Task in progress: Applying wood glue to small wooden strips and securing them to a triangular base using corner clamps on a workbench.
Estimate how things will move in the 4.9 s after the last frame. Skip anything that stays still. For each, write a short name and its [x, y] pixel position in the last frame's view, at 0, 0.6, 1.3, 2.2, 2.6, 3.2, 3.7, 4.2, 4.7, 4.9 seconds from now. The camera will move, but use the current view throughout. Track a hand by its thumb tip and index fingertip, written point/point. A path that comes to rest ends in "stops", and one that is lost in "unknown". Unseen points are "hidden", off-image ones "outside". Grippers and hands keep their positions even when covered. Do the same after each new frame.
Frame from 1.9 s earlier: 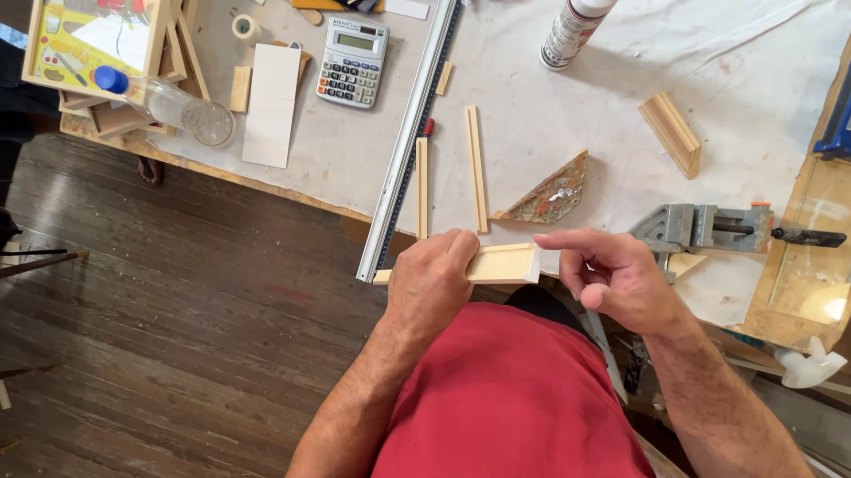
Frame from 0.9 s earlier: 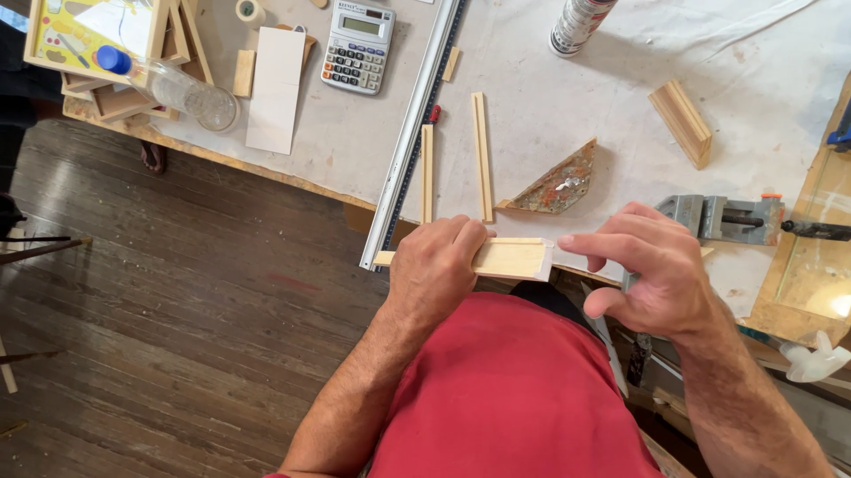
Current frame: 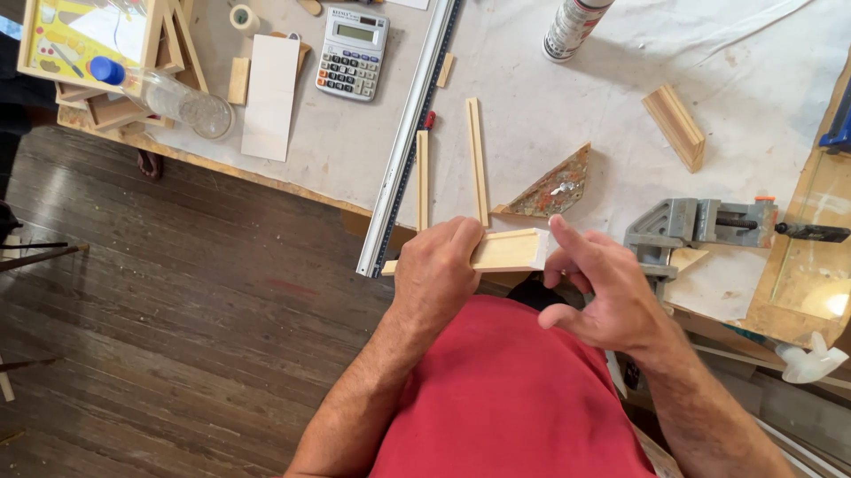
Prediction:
long wooden strip: [492, 252] [487, 232] [497, 229] [495, 229] [501, 242] [462, 225] [467, 227] [464, 255] [469, 261] [473, 248]
long wooden strip: [391, 268] [393, 265] [404, 265] [404, 272] [396, 254] [457, 324] [454, 332] [344, 228] [341, 224] [342, 218]
left hand: [470, 239]/[475, 246] [467, 234]/[471, 236] [484, 234]/[483, 230] [485, 234]/[484, 228] [488, 221]/[490, 228] [507, 269]/[483, 261] [516, 271]/[476, 261] [451, 213]/[450, 218] [455, 219]/[449, 224] [454, 211]/[451, 218]
right hand: [540, 326]/[553, 220] [531, 351]/[541, 245] [677, 297]/[580, 199] [527, 349]/[511, 292] [680, 319]/[575, 247] [642, 337]/[630, 328] [638, 315]/[619, 320] [623, 308]/[583, 329] [596, 306]/[578, 303] [613, 295]/[584, 317]

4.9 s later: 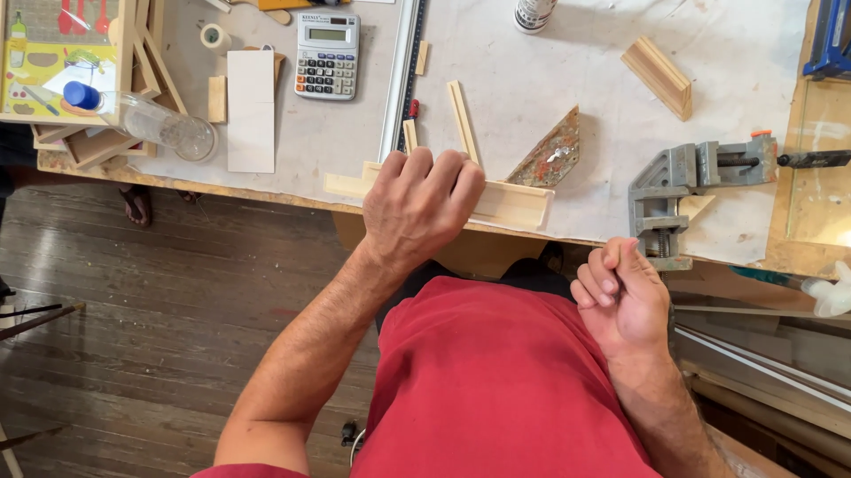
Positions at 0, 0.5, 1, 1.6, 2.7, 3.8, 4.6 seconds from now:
long wooden strip: [487, 200] [482, 172] [627, 191] [746, 119] [729, 116] [706, 144] [707, 145]
long wooden strip: [346, 186] [375, 232] [630, 202] outside [831, 113] stops
short wooden strip: [411, 137] [411, 137] [411, 137] [411, 137] [411, 137] [411, 137] [436, 164]
left hand: [461, 163]/[459, 173] [493, 181]/[464, 178] [657, 217]/[647, 226] outside [762, 160]/[752, 165] [708, 170]/[708, 176] [433, 116]/[413, 118]
right hand: [635, 239]/[610, 267] [588, 252]/[571, 239] [669, 269]/[649, 279] [825, 318]/[787, 354] [666, 292]/[628, 306] [649, 297]/[616, 306] [773, 279]/[735, 314]

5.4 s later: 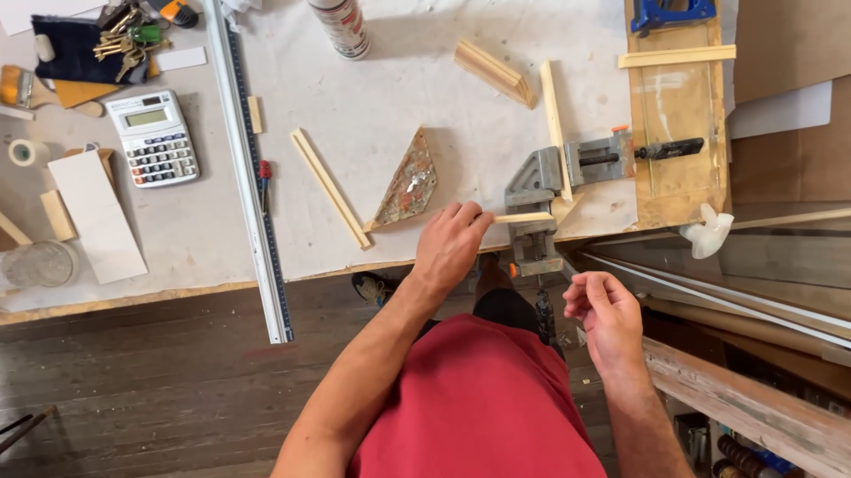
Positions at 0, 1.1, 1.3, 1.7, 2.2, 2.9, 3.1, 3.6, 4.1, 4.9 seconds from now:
long wooden strip: [556, 130] [556, 130] [559, 124] [558, 118] [558, 120] [562, 111] stops
short wooden strip: [503, 219] [567, 173] [567, 173] [567, 173] [567, 173] [567, 173] [567, 173] [567, 173] [517, 195] [497, 209]
paint-stained triangular base: [408, 185] [471, 167] [526, 166] [550, 163] [555, 160] [556, 155] [556, 157] [544, 171] stops
thick mitered wooden block: [495, 72] [495, 72] [495, 72] [495, 72] [495, 72] [495, 72] [495, 72] [495, 72] [495, 72] [586, 202]
left hand: [478, 224]/[487, 220] [479, 214]/[459, 156] [523, 216]/[511, 155] [555, 202]/[536, 147] [560, 199]/[538, 146] [555, 194]/[539, 143] [555, 196]/[539, 143] [493, 228]/[469, 185] [505, 212]/[491, 193] [499, 257]/[500, 235]
right hand: [596, 274]/[577, 279] [579, 135]/[584, 120] [565, 110]/[570, 89] [556, 108]/[557, 74] [563, 103]/[560, 75] [584, 204]/[580, 137] [576, 209]/[578, 131] [561, 204]/[555, 119] [553, 169]/[569, 92] [604, 199]/[584, 190]

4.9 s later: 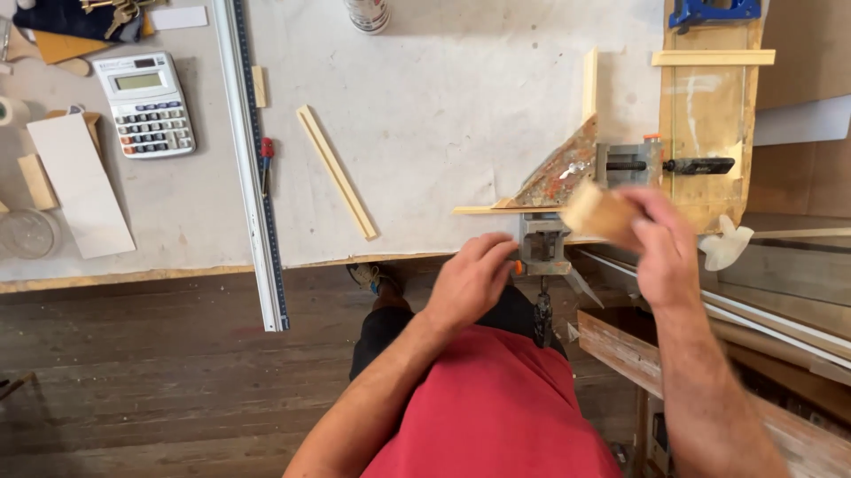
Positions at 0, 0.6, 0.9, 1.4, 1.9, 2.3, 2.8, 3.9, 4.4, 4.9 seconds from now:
thick mitered wooden block: [609, 216] [600, 300] [601, 308] [612, 368] [553, 377] [567, 373] [559, 371] [555, 373] [625, 319] [534, 229]
gray metal corner clamp: [572, 199] [582, 202] [582, 202] [583, 207] [584, 208] [583, 211] [585, 211] [590, 207] [616, 201] [616, 201]
left hand: [509, 264]/[512, 242] [523, 279]/[535, 217] [525, 283]/[536, 221] [554, 290]/[568, 246] [560, 280]/[570, 243] [559, 279]/[567, 242] [558, 279]/[566, 241] [558, 279]/[566, 239] [577, 287]/[571, 258] [510, 238]/[511, 228]
right hand: [629, 215]/[608, 203] [576, 273]/[571, 215] [579, 282]/[579, 226] [579, 331]/[560, 320] [531, 340]/[530, 330] [546, 325]/[532, 324] [540, 328]/[542, 320] [532, 334]/[539, 324] [643, 332]/[635, 307] [548, 234]/[543, 230]

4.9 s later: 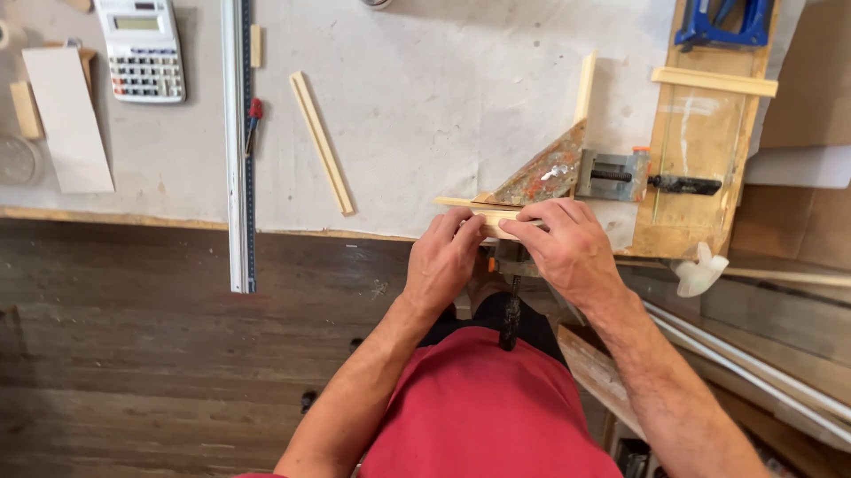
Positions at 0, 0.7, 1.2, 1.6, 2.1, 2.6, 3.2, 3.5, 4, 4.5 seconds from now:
thick mitered wooden block: [503, 223] [497, 260] [387, 166] stops
gray metal corner clamp: [578, 190] [553, 208] [550, 205] [559, 208] [556, 205] [561, 205] [558, 202] stops
left hand: [480, 229]/[481, 220] [447, 263]/[453, 243] [444, 213]/[449, 200] [531, 250]/[537, 222] [531, 250]/[534, 226] [533, 279]/[536, 226] [520, 281]/[534, 228] [521, 282]/[534, 229] stops
right hand: [515, 229]/[509, 224] [535, 303]/[491, 304] [529, 307]/[497, 299] [529, 300]/[492, 295] [518, 298]/[487, 308] [524, 296]/[491, 300] [512, 307]/[498, 313] [516, 311]/[486, 318] [511, 313]/[501, 317] [505, 317]/[510, 319]

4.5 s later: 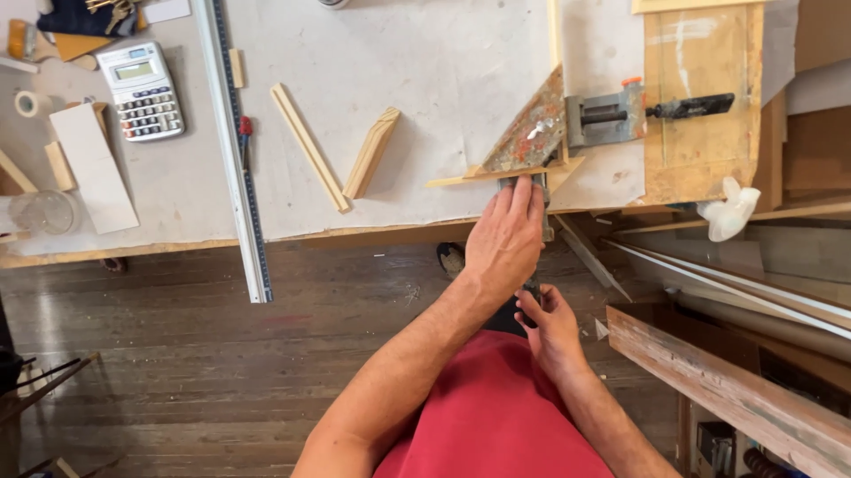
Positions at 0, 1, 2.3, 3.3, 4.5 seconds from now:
paint-stained triangular base: [531, 131] [531, 131] [548, 115] stops
thick mitered wooden block: [371, 153] [518, 206] [542, 177] stops
left hand: [538, 245]/[536, 186] [484, 209]/[487, 200] [559, 153]/[514, 80] [562, 155]/[524, 92] [569, 155]/[526, 87]
right hand: [525, 290]/[531, 292] [541, 237]/[565, 205] [519, 300]/[550, 277] [552, 270]/[520, 284] [528, 286]/[527, 281]

